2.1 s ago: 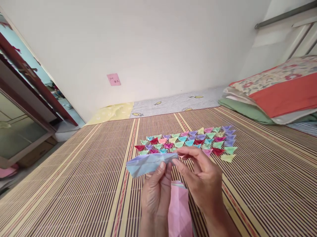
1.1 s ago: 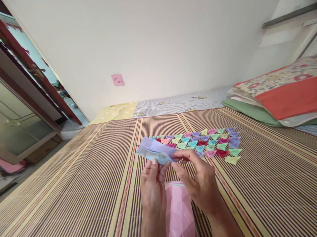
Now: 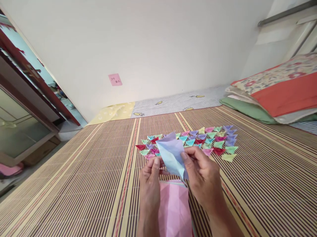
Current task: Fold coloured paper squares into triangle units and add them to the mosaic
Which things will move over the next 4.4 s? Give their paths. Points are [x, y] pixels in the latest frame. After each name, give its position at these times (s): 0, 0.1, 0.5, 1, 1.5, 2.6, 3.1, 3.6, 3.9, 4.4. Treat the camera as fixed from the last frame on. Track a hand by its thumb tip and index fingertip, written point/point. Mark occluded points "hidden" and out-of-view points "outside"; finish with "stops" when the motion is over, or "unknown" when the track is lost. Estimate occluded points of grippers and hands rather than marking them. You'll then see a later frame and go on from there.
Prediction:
light blue paper square: [171, 158] [171, 160] [172, 166] [173, 168] [166, 162] [170, 213] stops
lavender paper square: [173, 142] [174, 142] [178, 148] [174, 148] [167, 148] [185, 150] [181, 152] [160, 161] [161, 160] [157, 165]
left hand: [159, 157]/[168, 158] [160, 157]/[167, 155] [161, 157]/[167, 162] [162, 158]/[166, 169] [172, 162]/[168, 151] [164, 183]/[165, 184] [157, 175]/[158, 167] [168, 167]/[169, 163] [156, 158]/[156, 153] [164, 162]/[155, 152]
right hand: [183, 153]/[181, 161] [182, 153]/[180, 161] [182, 152]/[180, 159] [180, 152]/[178, 158] [172, 157]/[173, 162] [195, 147]/[198, 150] [191, 148]/[196, 150] [169, 165]/[167, 167] [168, 158]/[174, 143] [167, 160]/[172, 162]

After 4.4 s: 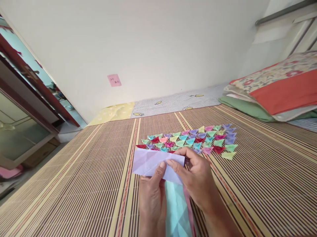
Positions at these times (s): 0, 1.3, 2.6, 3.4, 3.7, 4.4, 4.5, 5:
lavender paper square: [158, 164] [160, 161] [147, 164] [149, 165] [148, 168] [148, 159] stops
left hand: [165, 161]/[156, 151] [138, 159]/[140, 154] [149, 159]/[145, 156] [151, 159]/[146, 154] [150, 160]/[145, 151] [155, 163]/[156, 160] [155, 163]/[156, 161] [158, 161]/[159, 161]
right hand: [168, 159]/[173, 161] [171, 157]/[178, 165] [161, 168]/[169, 175] [176, 159]/[170, 154] [169, 175]/[152, 170] [165, 161]/[167, 170] [165, 160]/[169, 170] [165, 160]/[170, 171]

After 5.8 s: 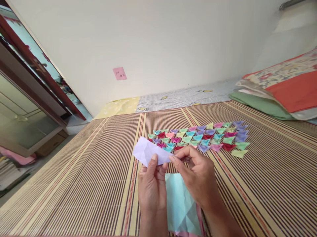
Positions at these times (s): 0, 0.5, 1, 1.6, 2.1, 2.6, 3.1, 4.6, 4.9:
lavender paper square: [151, 153] [160, 152] [170, 151] [169, 154] [179, 162] [180, 165] [179, 168] [162, 153] [170, 157]
left hand: [156, 154]/[153, 152] [168, 156]/[169, 165] [166, 156]/[165, 164] [170, 158]/[170, 157] [176, 162]/[177, 164] [179, 165]/[179, 170] [175, 166]/[176, 177] [161, 157]/[161, 158] [147, 153]/[157, 158]
right hand: [173, 155]/[176, 161] [176, 154]/[174, 153] [177, 152]/[181, 163] [172, 159]/[174, 162] [179, 154]/[186, 160] [181, 154]/[186, 163] [181, 158]/[183, 161] [171, 161]/[175, 169] [181, 155]/[178, 160]

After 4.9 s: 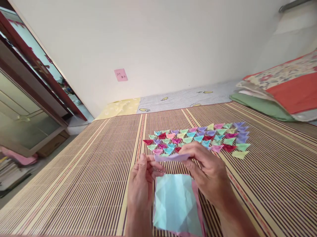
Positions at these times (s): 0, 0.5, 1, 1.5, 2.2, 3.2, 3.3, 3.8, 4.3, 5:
lavender paper square: [171, 157] [167, 177] [159, 162] [162, 157] [163, 157] [159, 158] [160, 158] [167, 160] [177, 154] [166, 160]
left hand: [148, 154]/[158, 158] [170, 168]/[170, 163] [157, 158]/[155, 152] [162, 160]/[158, 153] [164, 162]/[160, 153] [158, 156]/[152, 153] [158, 157]/[153, 153] [173, 160]/[150, 142] [177, 161]/[177, 167] [174, 162]/[174, 159]
right hand: [182, 156]/[179, 161] [175, 166]/[173, 170] [172, 168]/[168, 173] [173, 159]/[176, 169] [174, 157]/[179, 169] [179, 154]/[181, 157] [182, 154]/[182, 155] [176, 156]/[174, 161] [184, 150]/[184, 157] [174, 160]/[175, 158]

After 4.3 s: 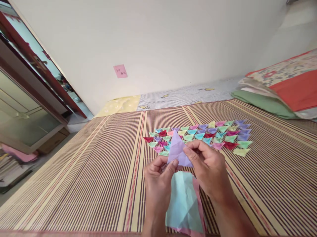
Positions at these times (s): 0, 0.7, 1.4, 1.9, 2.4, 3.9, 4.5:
lavender paper square: [178, 151] [167, 157] [158, 156] [172, 163] [176, 168] [168, 163] [169, 163]
left hand: [178, 158]/[178, 164] [175, 159]/[175, 156] [161, 156]/[159, 155] [171, 163]/[175, 162] [173, 164]/[174, 159] [163, 153]/[165, 154] [169, 155]/[170, 153]
right hand: [185, 147]/[186, 154] [175, 157]/[176, 156] [193, 143]/[192, 152] [178, 159]/[174, 163] [176, 166]/[173, 169] [171, 154]/[175, 162] [176, 151]/[180, 165]

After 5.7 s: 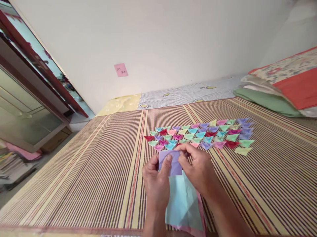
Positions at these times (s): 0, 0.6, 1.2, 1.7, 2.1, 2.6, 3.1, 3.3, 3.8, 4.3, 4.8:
lavender paper square: [170, 163] [167, 161] [167, 162] [169, 163] [169, 162] [164, 164] [167, 161] [165, 161] [162, 159] stops
left hand: [171, 155]/[172, 163] [166, 153]/[166, 162] [167, 154]/[166, 163] [167, 154]/[161, 148] [167, 156]/[169, 156] [166, 156]/[163, 155] [163, 156]/[167, 156] [158, 156]/[163, 155] [159, 165]/[158, 155] [159, 162]/[160, 157] [158, 159]/[162, 158]
right hand: [181, 152]/[174, 153] [176, 158]/[177, 164] [178, 157]/[176, 161] [173, 149]/[176, 162] [172, 148]/[177, 160] [169, 151]/[175, 168] [170, 151]/[170, 152] [170, 151]/[168, 154] [170, 160]/[169, 156] stops

